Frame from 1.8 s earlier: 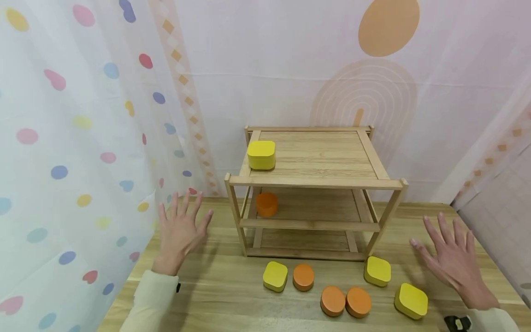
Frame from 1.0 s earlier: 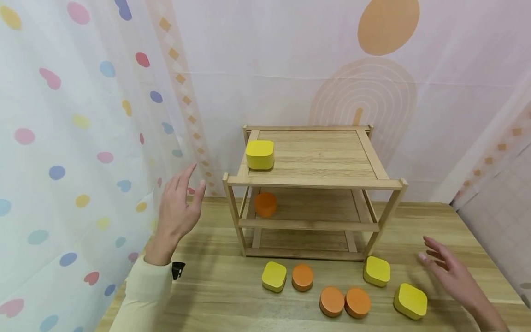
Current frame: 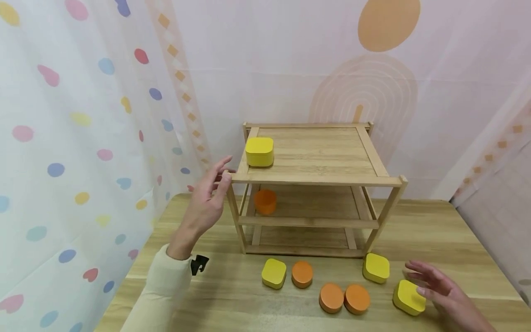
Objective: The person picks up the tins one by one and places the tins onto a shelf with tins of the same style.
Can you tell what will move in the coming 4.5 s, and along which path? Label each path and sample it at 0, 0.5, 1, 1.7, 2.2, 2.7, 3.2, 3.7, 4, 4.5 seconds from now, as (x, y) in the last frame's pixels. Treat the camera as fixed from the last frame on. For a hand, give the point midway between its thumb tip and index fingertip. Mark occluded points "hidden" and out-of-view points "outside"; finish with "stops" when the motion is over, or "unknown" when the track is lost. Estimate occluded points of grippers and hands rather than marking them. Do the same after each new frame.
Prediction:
yellow square tin: (409, 298) (409, 298) (409, 297) (409, 296) (409, 293) (409, 287) (413, 275) (413, 263) (405, 257) (384, 239)
right hand: (400, 271) (396, 282) (393, 287) (393, 289) (393, 286) (393, 280) (400, 267) (399, 257) (392, 250) (372, 234)

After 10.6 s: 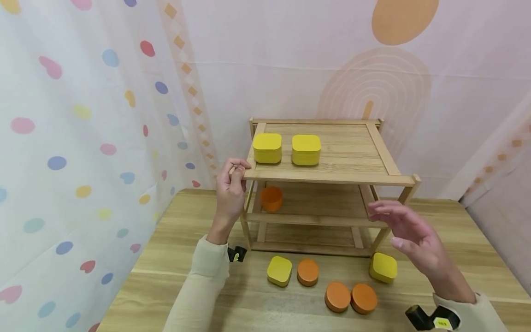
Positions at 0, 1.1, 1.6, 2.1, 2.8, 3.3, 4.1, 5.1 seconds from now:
right hand: (368, 224) (405, 259) (402, 261) (384, 259) (369, 261) stops

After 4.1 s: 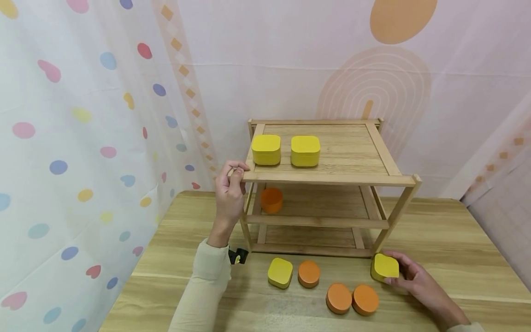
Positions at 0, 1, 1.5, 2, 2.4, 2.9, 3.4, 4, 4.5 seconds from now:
yellow square tin: (385, 268) (384, 268) (386, 270) (389, 272) (393, 266) (391, 261) (386, 251) (364, 239) (354, 227)
right hand: (370, 263) (370, 263) (372, 264) (374, 266) (379, 260) (378, 256) (373, 247) (350, 237) (340, 226)

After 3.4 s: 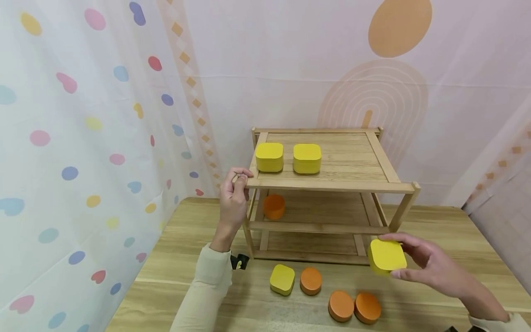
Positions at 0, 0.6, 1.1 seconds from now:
yellow square tin: (387, 257) (364, 245) (354, 232)
right hand: (374, 253) (351, 242) (341, 232)

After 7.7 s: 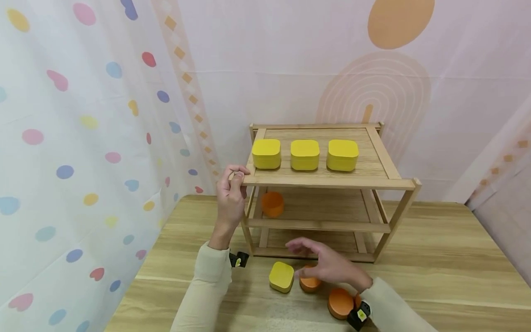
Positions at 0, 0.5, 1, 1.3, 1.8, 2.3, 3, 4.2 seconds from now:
yellow square tin: (281, 277) (281, 277) (282, 276) (281, 276) (281, 277) (282, 277) (283, 274) (292, 265)
right hand: (278, 257) (268, 266) (267, 270) (267, 273) (267, 275) (269, 274) (269, 271) (278, 262)

